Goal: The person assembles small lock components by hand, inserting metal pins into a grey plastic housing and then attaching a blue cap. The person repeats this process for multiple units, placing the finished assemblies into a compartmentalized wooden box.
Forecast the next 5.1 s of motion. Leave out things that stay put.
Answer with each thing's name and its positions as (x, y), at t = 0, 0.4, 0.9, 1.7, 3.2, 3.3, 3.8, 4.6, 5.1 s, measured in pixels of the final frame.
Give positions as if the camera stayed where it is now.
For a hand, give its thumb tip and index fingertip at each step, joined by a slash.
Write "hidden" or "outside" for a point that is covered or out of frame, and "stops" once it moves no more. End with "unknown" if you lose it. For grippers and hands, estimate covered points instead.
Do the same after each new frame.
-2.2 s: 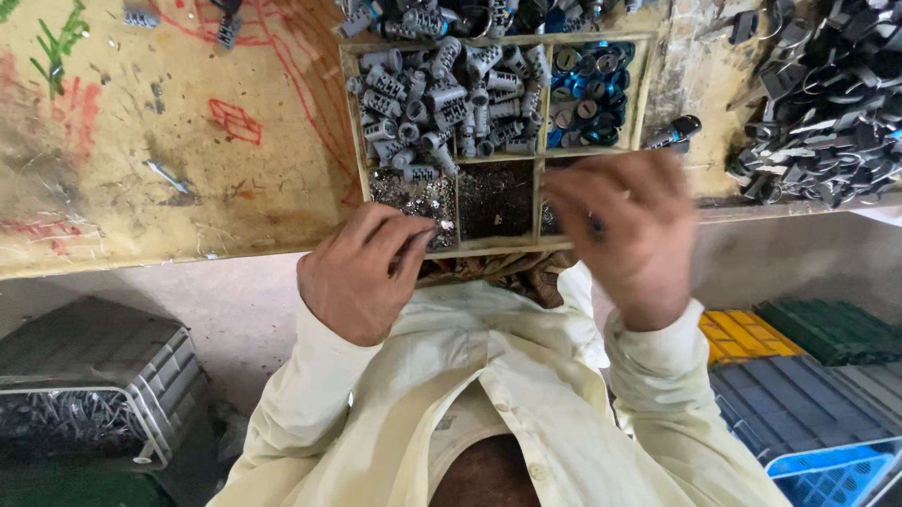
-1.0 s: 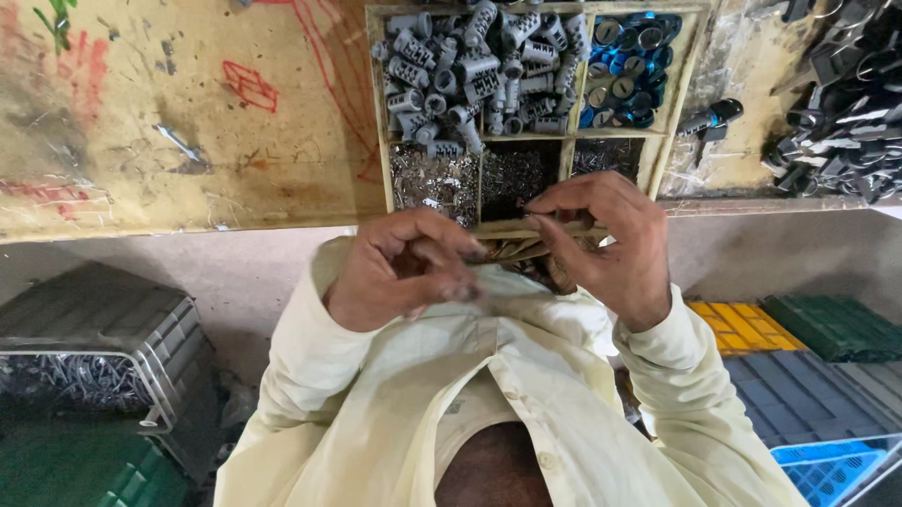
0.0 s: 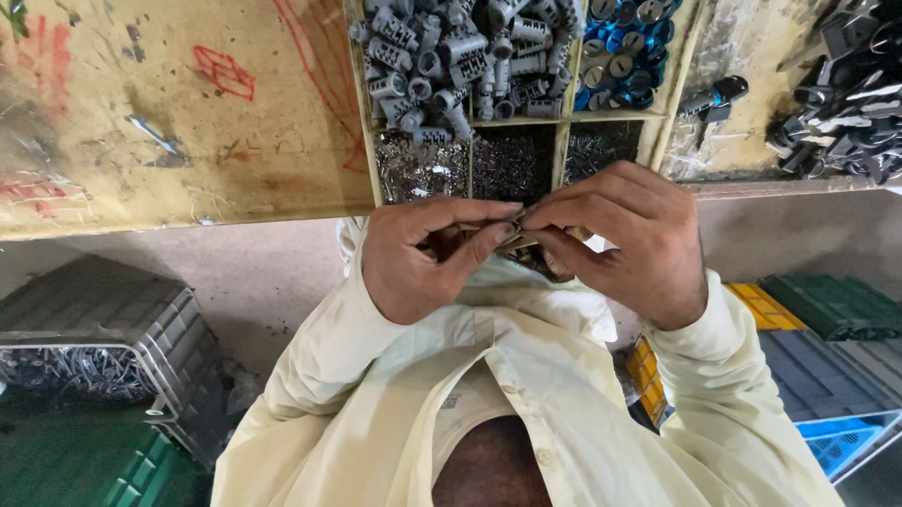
tiny metal lock plate: (516, 220) (514, 220) (515, 246) (542, 236) (570, 216) (569, 213) (546, 219) (483, 244) (465, 199)
left hand: (499, 236)/(507, 207) (495, 234)/(507, 210) (501, 252)/(516, 240) (528, 248)/(535, 232) (553, 221)/(572, 214) (547, 216)/(568, 212) (533, 228)/(536, 219) (477, 257)/(481, 237) (459, 214)/(447, 191)
right hand: (541, 230)/(538, 217) (538, 226)/(541, 217) (595, 168)/(617, 161) (668, 177)/(677, 174) (580, 228)/(601, 227) (577, 225)/(596, 225) (555, 228)/(576, 221) (508, 271)/(500, 237) (517, 105)/(533, 102)

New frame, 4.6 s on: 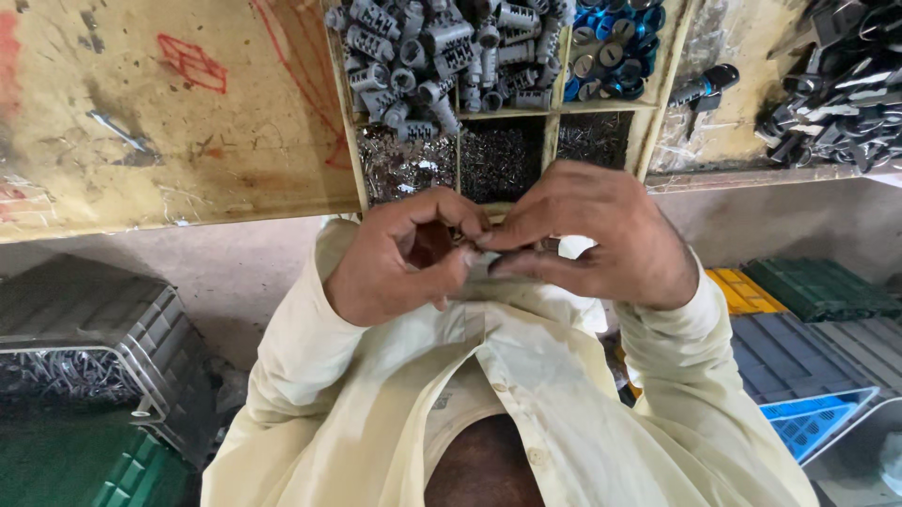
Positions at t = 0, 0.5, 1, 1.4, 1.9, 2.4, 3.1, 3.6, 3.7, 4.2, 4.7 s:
grey plastic lock housing: hidden hidden (520, 216) (536, 223) (513, 229) (497, 225) (481, 212) (521, 215) (527, 218) (526, 231) (522, 232)
blue lock cap: hidden hidden hidden hidden hidden hidden hidden (581, 51) (575, 78) (546, 215) (528, 240)
tiny metal lock plate: (475, 246) (456, 200) (505, 224) (505, 236) (501, 229) hidden hidden hidden hidden hidden hidden
left hand: (469, 259)/(472, 238) (450, 215)/(437, 192) (491, 238)/(488, 216) (491, 249)/(486, 231) (493, 247)/(481, 229) (486, 245)/(468, 227) (473, 229)/(487, 198) (508, 240)/(521, 200) (513, 242)/(529, 203) (508, 244)/(532, 215) (509, 251)/(518, 209)
right hand: (501, 274)/(493, 240) (509, 100)/(526, 98) (531, 218)/(525, 190) (539, 234)/(542, 207) (528, 225)/(533, 209) (512, 226)/(518, 220) (550, 153)/(554, 151) (625, 84)/(619, 66) (618, 75)/(611, 56) (548, 227)/(576, 204) (548, 244)/(543, 229)

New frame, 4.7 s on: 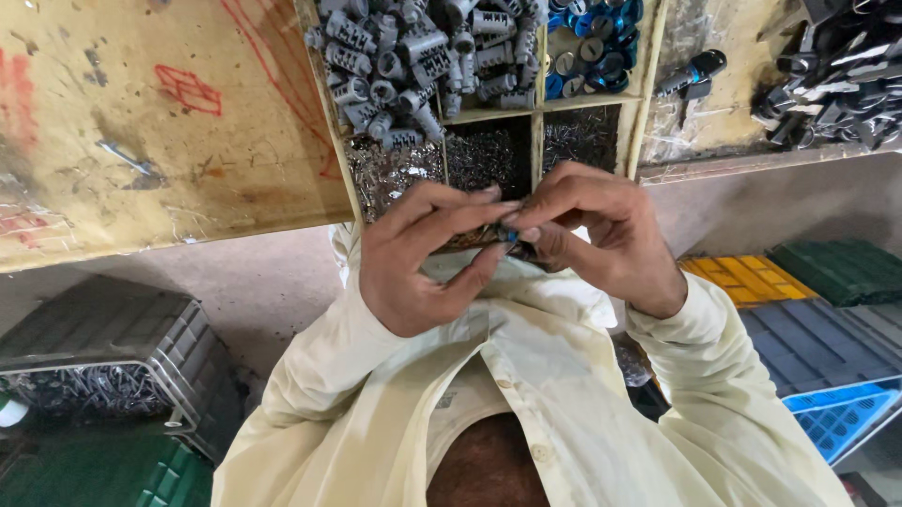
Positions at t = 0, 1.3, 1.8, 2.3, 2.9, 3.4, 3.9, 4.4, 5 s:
black-headed keys on ring with lock cylinder: (693, 76) (525, 237) (491, 223) hidden hidden hidden hidden hidden hidden
grey plastic lock housing: (503, 230) (496, 271) (450, 240) hidden hidden hidden hidden hidden hidden
blue lock cap: (510, 237) hidden (457, 223) hidden hidden hidden hidden hidden hidden
tiny metal lock plate: hidden hidden hidden hidden (409, 199) (410, 284) (502, 217) (494, 216) (486, 231)
left hand: (492, 249)/(494, 207) (479, 271)/(494, 255) (429, 286)/(417, 230) (400, 218)/(392, 207) (405, 209)/(385, 201) (405, 284)/(414, 268) (479, 226)/(487, 207) (474, 233)/(477, 213) (474, 244)/(483, 227)
right hand: (533, 239)/(525, 225) (526, 274)/(558, 255) (523, 232)/(529, 199) (483, 193)/(486, 176) (480, 214)/(490, 200) (493, 228)/(505, 210) (523, 214)/(520, 210) (507, 223)/(518, 215) (552, 164)/(565, 157)

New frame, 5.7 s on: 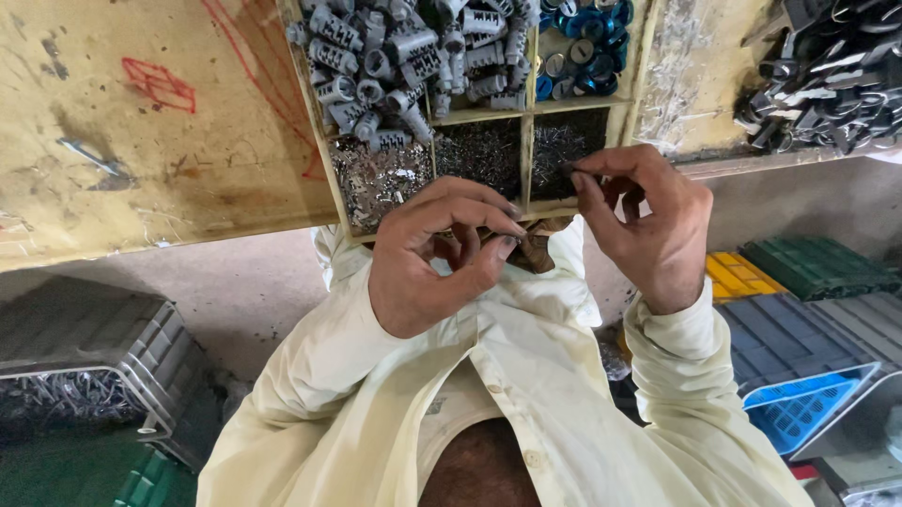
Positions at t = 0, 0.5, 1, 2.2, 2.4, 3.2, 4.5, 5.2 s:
grey plastic lock housing: hidden hidden hidden (531, 230) (522, 248) (473, 226) (499, 247) (503, 334)
blue lock cap: hidden hidden hidden hidden hidden hidden (521, 223) (511, 336)
tiny metal lock plate: (517, 238) (527, 229) (512, 229) (471, 238) (486, 249) hidden hidden hidden
left hand: (500, 254)/(508, 236) (505, 231)/(526, 225) (495, 236)/(508, 224) (457, 251)/(455, 233) (476, 260)/(468, 244) (466, 246)/(439, 225) (477, 266)/(499, 227) (502, 363)/(516, 317)
right hand: (581, 178)/(597, 166) (536, 240)/(561, 235) (522, 233)/(548, 226) (527, 237)/(560, 213) (523, 256)/(540, 227) (489, 233)/(479, 216) (514, 238)/(540, 203) (530, 334)/(520, 303)

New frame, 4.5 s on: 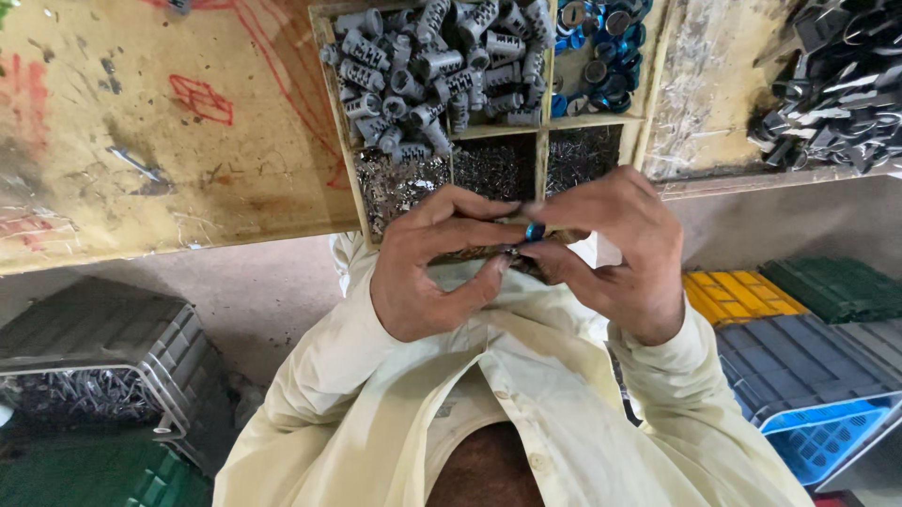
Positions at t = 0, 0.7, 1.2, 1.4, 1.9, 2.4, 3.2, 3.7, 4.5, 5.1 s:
grey plastic lock housing: (513, 253) (514, 336) (494, 251) (516, 260) (506, 266) (559, 220) (661, 133) stops
blue lock cap: (534, 231) (523, 338) (506, 253) (527, 260) (516, 266) (565, 216) (656, 124) stops
pair of black-headed keys on ring: hidden hidden (751, 87) (665, 198) (554, 209) (529, 254) (660, 102) stops
tiny metal lock plate: hidden hidden hidden hidden hidden hidden hidden (412, 230) (485, 244) (481, 246)
left hand: (493, 270)/(515, 232) (515, 362)/(530, 318) (500, 268)/(507, 237) (516, 274)/(530, 244) (501, 280)/(517, 250) (512, 287)/(514, 255) (422, 236)/(411, 221) (408, 244)/(399, 226) (467, 261)/(475, 238) (469, 261)/(472, 238)
right hand: (528, 243)/(554, 210) (542, 335)/(533, 306) (739, 105)/(782, 94) (678, 204)/(715, 177) (565, 238)/(588, 222) (548, 281)/(578, 264) (488, 211)/(491, 197) (497, 222)/(497, 209) (508, 250)/(509, 240) (501, 254)/(511, 241)

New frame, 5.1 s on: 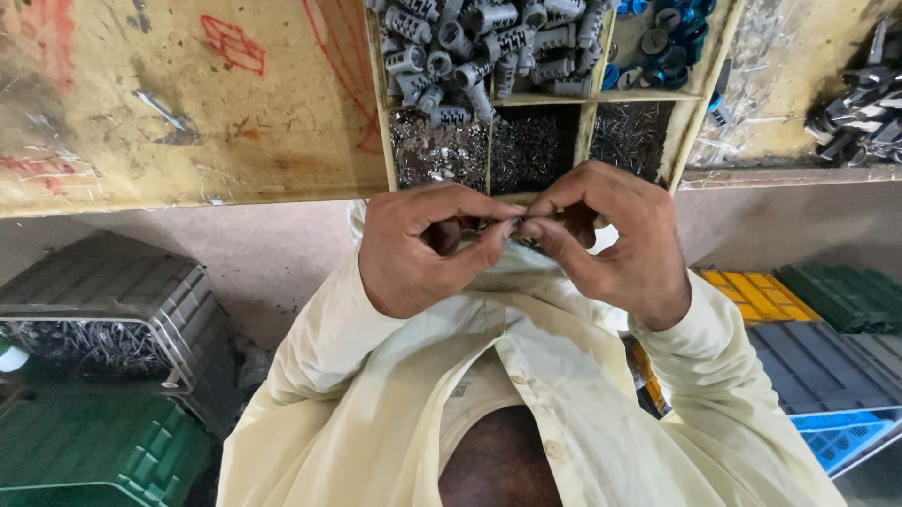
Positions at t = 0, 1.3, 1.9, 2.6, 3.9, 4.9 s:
grey plastic lock housing: hidden hidden hidden hidden (518, 220) (539, 248)
tiny metal lock plate: (516, 220) (568, 244) (580, 216) (499, 238) (508, 217) hidden
left hand: (503, 235)/(508, 210) (549, 260)/(561, 237) (552, 225)/(575, 221) (486, 252)/(492, 235) (510, 245)/(486, 220) (515, 269)/(543, 225)
right hand: (535, 230)/(547, 217) (649, 169)/(658, 168) (580, 221)/(614, 223) (524, 268)/(520, 244) (535, 213)/(537, 214) (537, 260)/(554, 267)

